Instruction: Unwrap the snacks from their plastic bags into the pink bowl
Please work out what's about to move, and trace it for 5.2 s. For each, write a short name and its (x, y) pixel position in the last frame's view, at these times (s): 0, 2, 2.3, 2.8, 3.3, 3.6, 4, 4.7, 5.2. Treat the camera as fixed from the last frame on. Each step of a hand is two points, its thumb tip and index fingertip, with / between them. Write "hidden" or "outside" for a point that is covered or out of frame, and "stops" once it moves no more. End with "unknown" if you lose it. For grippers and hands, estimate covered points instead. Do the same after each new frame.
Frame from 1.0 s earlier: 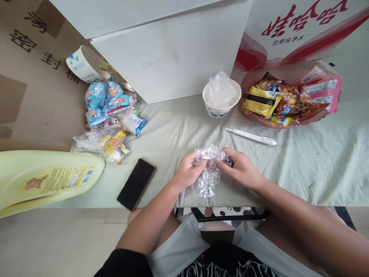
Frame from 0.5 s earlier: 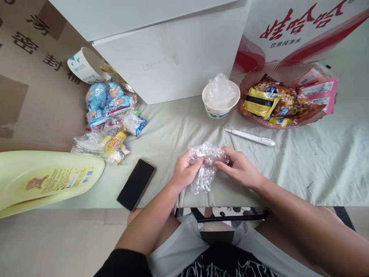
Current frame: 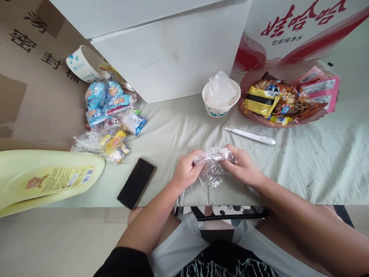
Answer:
white utility knife: (250, 135) (250, 135) (250, 135) (250, 135) (243, 132) (229, 140) (223, 144) (233, 140) (234, 142)
blue cookie packets: (135, 122) (135, 122) (135, 122) (140, 124) (191, 144) (179, 144) (191, 145) (199, 144) (195, 148)
clear plastic wrap: (132, 120) (132, 120) (132, 120) (138, 123) (191, 144) (182, 144) (193, 144) (202, 143) (193, 148)
right hand: (218, 161)/(223, 163) (231, 156)/(226, 161) (232, 162)/(230, 167) (219, 167)/(219, 172) (243, 147)/(241, 136) (235, 142)/(229, 139) (229, 148)/(219, 142) (242, 144)/(230, 140) (235, 144)/(230, 140)

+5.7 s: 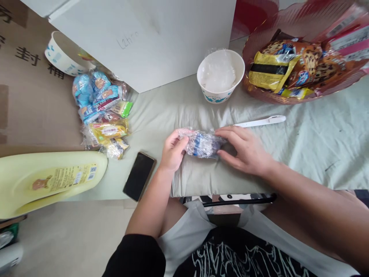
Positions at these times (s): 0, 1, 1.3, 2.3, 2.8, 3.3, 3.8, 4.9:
white paper cup with teal leaf print: (220, 77) (220, 77) (220, 77) (220, 77) (220, 77) (220, 77) (220, 77) outside
white utility knife: (254, 123) (254, 123) (254, 123) (254, 123) (252, 123) (245, 121) stops
blue cookie packets: (203, 145) (213, 147) (214, 149) (215, 149) (216, 149) (217, 150) (214, 146) (214, 146)
clear plastic wrap: (201, 144) (206, 147) (208, 148) (209, 149) (210, 148) (213, 148) (205, 144) (205, 144)
pink scalloped bowl of snacks: (304, 58) (304, 58) (304, 58) (304, 58) (304, 58) (304, 58) (304, 58) outside
left hand: (190, 136)/(190, 133) (183, 136)/(182, 137) (186, 137)/(185, 139) (190, 139)/(188, 141) (189, 138)/(188, 137) (204, 156)/(205, 142) (190, 124)/(184, 112) (308, 14)/(297, 16)
right hand: (220, 148)/(213, 139) (237, 139)/(229, 141) (234, 142)/(221, 144) (235, 141)/(223, 144) (243, 129)/(236, 116) (250, 118)/(258, 87) (254, 114)/(259, 86) outside

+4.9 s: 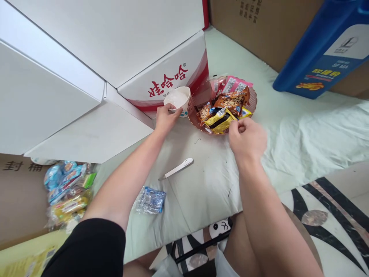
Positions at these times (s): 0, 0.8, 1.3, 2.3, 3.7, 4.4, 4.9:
white paper cup with teal leaf print: (178, 102) (210, 47) (244, 67) (236, 59) hidden hidden hidden
blue cookie packets: (153, 200) (153, 200) (153, 200) (153, 200) (152, 203) (132, 197) (133, 199)
clear plastic wrap: (149, 200) (149, 200) (149, 200) (149, 200) (146, 194) (134, 203) (131, 209)
pink scalloped bowl of snacks: (223, 106) (223, 107) (204, 112) stops
left hand: (181, 110)/(176, 112) (200, 58)/(194, 66) (238, 64)/(236, 59) (175, 147)/(171, 158) (140, 209)/(144, 200) (126, 211)/(132, 201) (124, 211)/(132, 205)
right hand: (234, 123)/(235, 130) (230, 130)/(235, 115) (219, 124)/(221, 113) (233, 63)/(232, 72) (150, 214)/(153, 198) (81, 228)/(77, 227) (51, 166)/(53, 165)

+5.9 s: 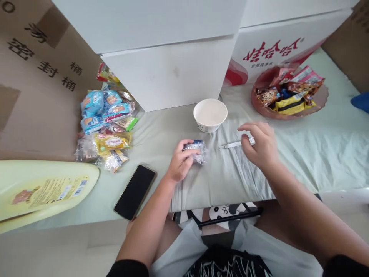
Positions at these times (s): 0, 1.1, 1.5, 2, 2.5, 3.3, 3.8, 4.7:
white utility knife: (236, 144) (207, 154) (218, 150) (229, 139) stops
blue cookie packets: (195, 150) (195, 145) (176, 139) (196, 153) (205, 161) (202, 151) (200, 152) (211, 148)
clear plastic wrap: (197, 152) (196, 145) (176, 138) (197, 149) (203, 160) (208, 159) (204, 178) (205, 167)
left hand: (191, 155)/(199, 155) (198, 154)/(190, 142) (179, 142)/(167, 135) (200, 158)/(191, 144) (179, 152)/(178, 145) (184, 173)/(186, 178) (193, 162)/(190, 156) (190, 152)/(193, 156)
right hand: (239, 137)/(232, 131) (213, 161)/(208, 155) (221, 155)/(217, 150) (218, 158)/(212, 151) (227, 156)/(224, 159) (244, 163)/(237, 165) (213, 166)/(206, 158) (219, 163)/(211, 142)

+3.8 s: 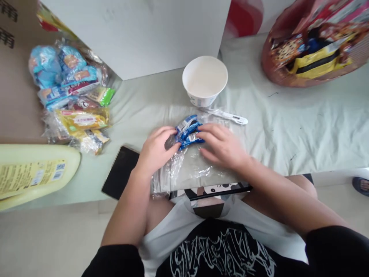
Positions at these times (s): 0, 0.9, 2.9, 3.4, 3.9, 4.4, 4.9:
blue cookie packets: (189, 132) (201, 127) hidden (305, 20) stops
clear plastic wrap: (193, 160) (196, 149) (203, 128) (186, 130) (189, 158) (197, 136) (197, 123)
left hand: (180, 144)/(177, 137) (176, 132)/(179, 137) (177, 135)/(174, 140) (177, 141)/(173, 152) (153, 127)/(165, 142) (178, 143)/(177, 147) (150, 115)/(151, 140)
right hand: (202, 148)/(196, 139) (209, 145)/(201, 120) unknown

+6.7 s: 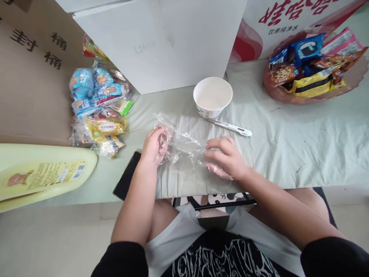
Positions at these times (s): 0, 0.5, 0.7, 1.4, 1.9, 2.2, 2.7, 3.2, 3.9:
clear plastic wrap: (187, 146) (194, 141) (195, 138) (198, 135) (203, 142) (206, 143) (214, 151) (212, 148) (192, 176)
left hand: (167, 129)/(164, 131) (167, 130)/(166, 131) (166, 130)/(165, 129) (175, 148)/(180, 146) (171, 144)/(170, 143) (173, 146)/(172, 149) (184, 161)/(178, 169) (186, 154)/(184, 152) (187, 168)/(189, 163)

